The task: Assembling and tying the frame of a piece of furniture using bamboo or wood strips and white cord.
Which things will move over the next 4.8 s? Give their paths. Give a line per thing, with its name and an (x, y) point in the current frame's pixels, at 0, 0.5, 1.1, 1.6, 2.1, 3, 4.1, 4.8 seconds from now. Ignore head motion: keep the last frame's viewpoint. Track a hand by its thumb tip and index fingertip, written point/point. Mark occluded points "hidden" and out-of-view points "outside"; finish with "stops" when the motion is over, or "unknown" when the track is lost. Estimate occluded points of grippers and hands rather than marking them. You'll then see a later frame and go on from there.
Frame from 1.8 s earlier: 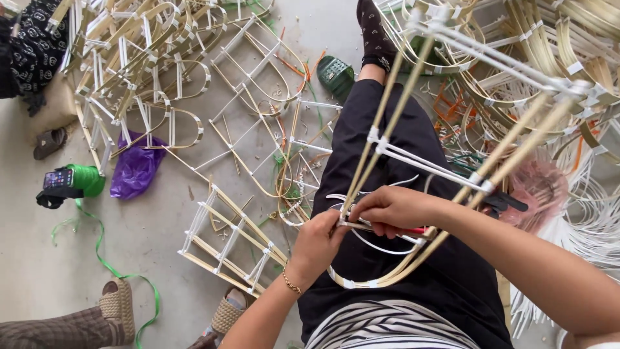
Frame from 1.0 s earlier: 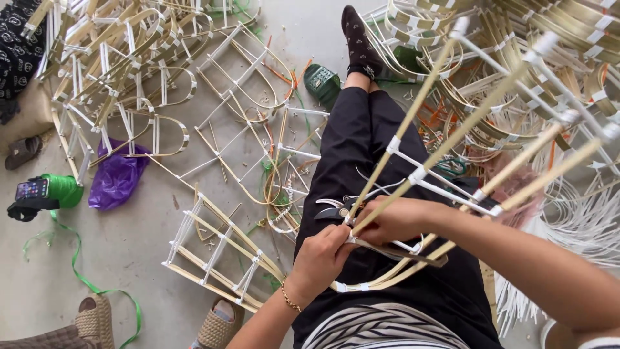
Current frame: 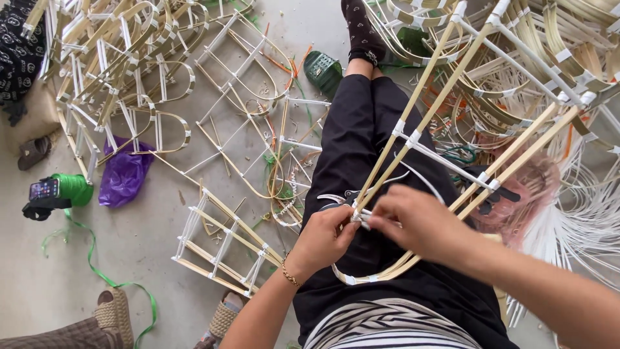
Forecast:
U-shaped bamboo frame with white crossbars: (449, 161) (453, 166) (457, 176) (457, 172) (449, 162) (440, 158) (428, 153) (423, 153)
white binding strip: (392, 182) (410, 191) (388, 186) (398, 149) (410, 180) (428, 265) (394, 159) (388, 194)
left hand: (358, 223)/(357, 220) (367, 224)/(354, 222) (363, 240)/(353, 233) (363, 231)/(364, 219) (363, 225)/(356, 221) (363, 221)/(356, 214) (346, 208)/(344, 207) (349, 226)/(359, 222)
right hand: (369, 225)/(373, 220) (389, 256)/(384, 247) (367, 235)/(362, 238) (382, 221)/(373, 214) (380, 248)/(386, 241) (358, 209)/(367, 220) (369, 192)/(371, 200) (372, 223)/(370, 216)

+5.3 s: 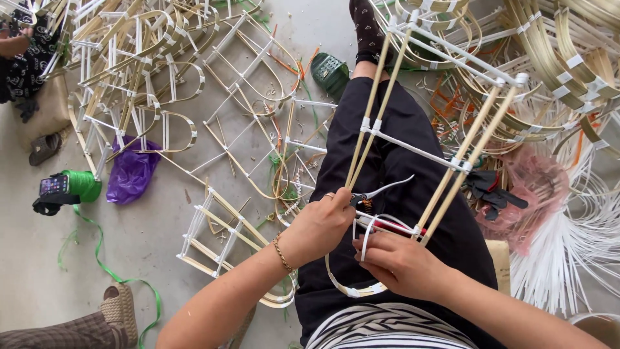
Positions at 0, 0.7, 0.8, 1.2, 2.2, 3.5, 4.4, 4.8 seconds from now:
U-shaped bamboo frame with white crossbars: (415, 149) (402, 145) (406, 145) (408, 141) (396, 141) (394, 141) (388, 144) (400, 148)
white binding strip: (368, 233) (351, 274) (353, 271) (350, 265) (378, 243) (356, 203) (354, 300) (348, 275)
left hand: (341, 221)/(340, 219) (350, 225)/(341, 221) (349, 224)/(345, 219) (353, 226)/(351, 216) (349, 230)/(342, 221) (341, 229)/(342, 228) (339, 238)/(340, 234) (349, 237)/(344, 236)
right hand: (365, 267)/(360, 257) (382, 208)/(379, 199) (373, 204)/(373, 206) (353, 213)/(353, 228) (364, 260)/(352, 252) (374, 207)/(371, 211) (368, 269)/(356, 256) (358, 220)/(368, 226)

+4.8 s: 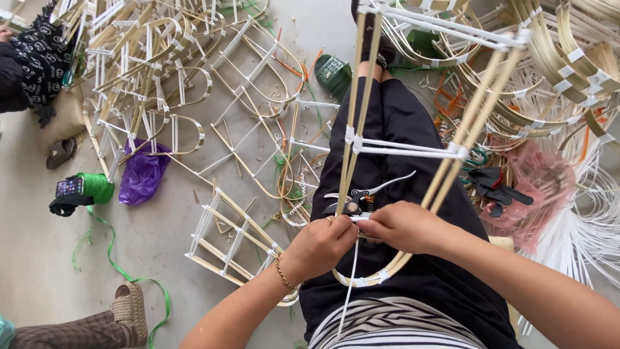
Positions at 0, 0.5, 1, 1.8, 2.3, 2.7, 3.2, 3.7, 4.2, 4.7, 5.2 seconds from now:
U-shaped bamboo frame with white crossbars: (405, 148) (400, 142) (395, 138) (394, 137) (382, 136) (365, 137) (372, 134) (389, 136) (385, 135) (382, 131) (391, 135)
white binding strip: (352, 276) (366, 183) (356, 288) (375, 195) (362, 233) (359, 241) (359, 272) (353, 268) (382, 228) (363, 270) (387, 191)
left hand: (352, 238)/(348, 237) (355, 233)/(350, 229) (353, 233)/(347, 230) (355, 226)/(354, 221) (345, 221)/(343, 218) (353, 234)/(341, 223) (357, 228)/(351, 219) (356, 231)/(363, 226) (362, 235)/(361, 223) (362, 235)/(353, 234) (357, 239)/(352, 238)
right hand: (362, 221)/(372, 227) (359, 207)/(358, 211) (380, 255)/(363, 246) (375, 211)/(370, 213) (370, 263)/(364, 255) (375, 271)/(369, 261) (376, 217)/(377, 210) (363, 222)/(367, 229) (382, 248)/(380, 243) (382, 253)/(369, 246) (381, 210)/(380, 216)

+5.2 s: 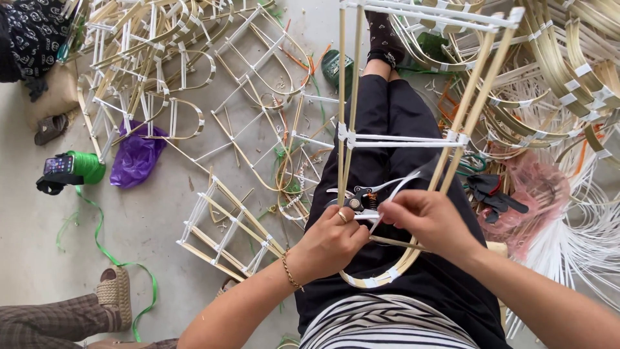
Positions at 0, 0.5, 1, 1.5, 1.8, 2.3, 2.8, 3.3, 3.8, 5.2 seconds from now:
U-shaped bamboo frame with white crossbars: (401, 141) (369, 140) (395, 144) (407, 151) (348, 142) (348, 135) (384, 141) (416, 124) (381, 150) (343, 149)
white binding strip: (392, 196) (371, 285) (372, 231) (391, 222) (365, 251) (377, 258) (391, 233) (402, 211) (391, 201) (377, 284)
left hand: (360, 241)/(355, 241) (362, 247)/(354, 241) (365, 247)/(361, 246) (366, 251)/(360, 251) (350, 244)/(348, 235) (360, 251)/(355, 237) (378, 254)/(366, 248) (374, 259)/(365, 254) (369, 252)/(361, 254) (373, 256)/(361, 256)
right hand: (386, 214)/(384, 220) (385, 282)/(367, 268) (375, 237)/(387, 252) (396, 226)/(395, 229) (389, 267)/(380, 261) (405, 285)/(387, 283) (416, 216)/(417, 217) (408, 215)/(403, 224) (391, 204)/(386, 211) (389, 235)/(390, 231)

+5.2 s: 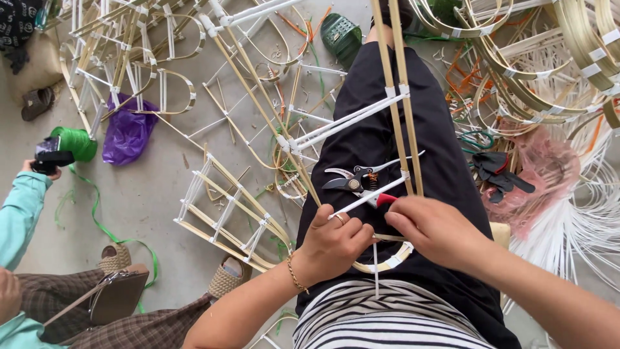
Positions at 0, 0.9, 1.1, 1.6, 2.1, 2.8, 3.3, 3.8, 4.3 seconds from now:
U-shaped bamboo frame with white crossbars: (344, 124) (336, 124) (339, 151) (339, 148) (331, 137) (337, 150) (340, 144) (339, 144) (344, 150)
white binding strip: (376, 267) (383, 265) (384, 279) (384, 266) (380, 198) (385, 244) (386, 232) (380, 224) (397, 235)
left hand: (373, 239)/(360, 238) (367, 233)/(374, 222) (380, 250)/(374, 243) (376, 240)/(365, 241) (379, 240)/(366, 239) (382, 232)/(380, 230) (381, 238)/(371, 236) (376, 225)/(384, 217) (397, 227)/(394, 221)
right hand: (390, 217)/(391, 213) (396, 276)/(388, 269) (398, 282)/(385, 266) (372, 203)/(384, 221) (377, 201)/(381, 212) (397, 268)/(395, 259) (381, 222)/(398, 246) (383, 239)/(387, 234) (407, 241)/(406, 232)

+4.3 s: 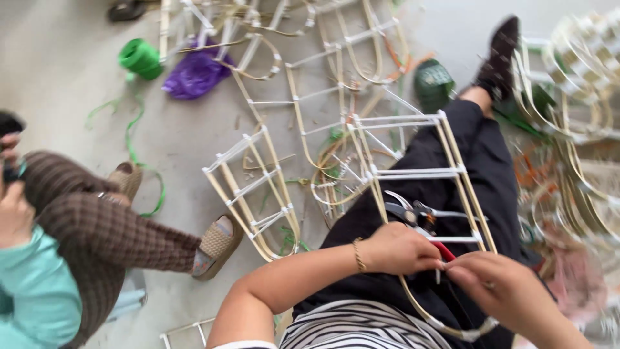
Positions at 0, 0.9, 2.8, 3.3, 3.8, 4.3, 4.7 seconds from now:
U-shaped bamboo frame with white crossbars: (415, 174) (436, 174) (454, 207) (456, 204) (460, 203) (442, 199) (440, 205)
left hand: (437, 265)/(433, 258) (456, 256)/(459, 255) (396, 240)/(396, 243) (395, 249)/(397, 246) (393, 232)/(392, 229) (380, 223)/(386, 221) (377, 225)/(386, 225)
right hand: (449, 280)/(447, 272) (469, 235)/(467, 223) (446, 305)/(425, 275) (415, 261)/(411, 248) (401, 262)/(406, 243) (555, 268)/(546, 262) (489, 223)/(488, 217)

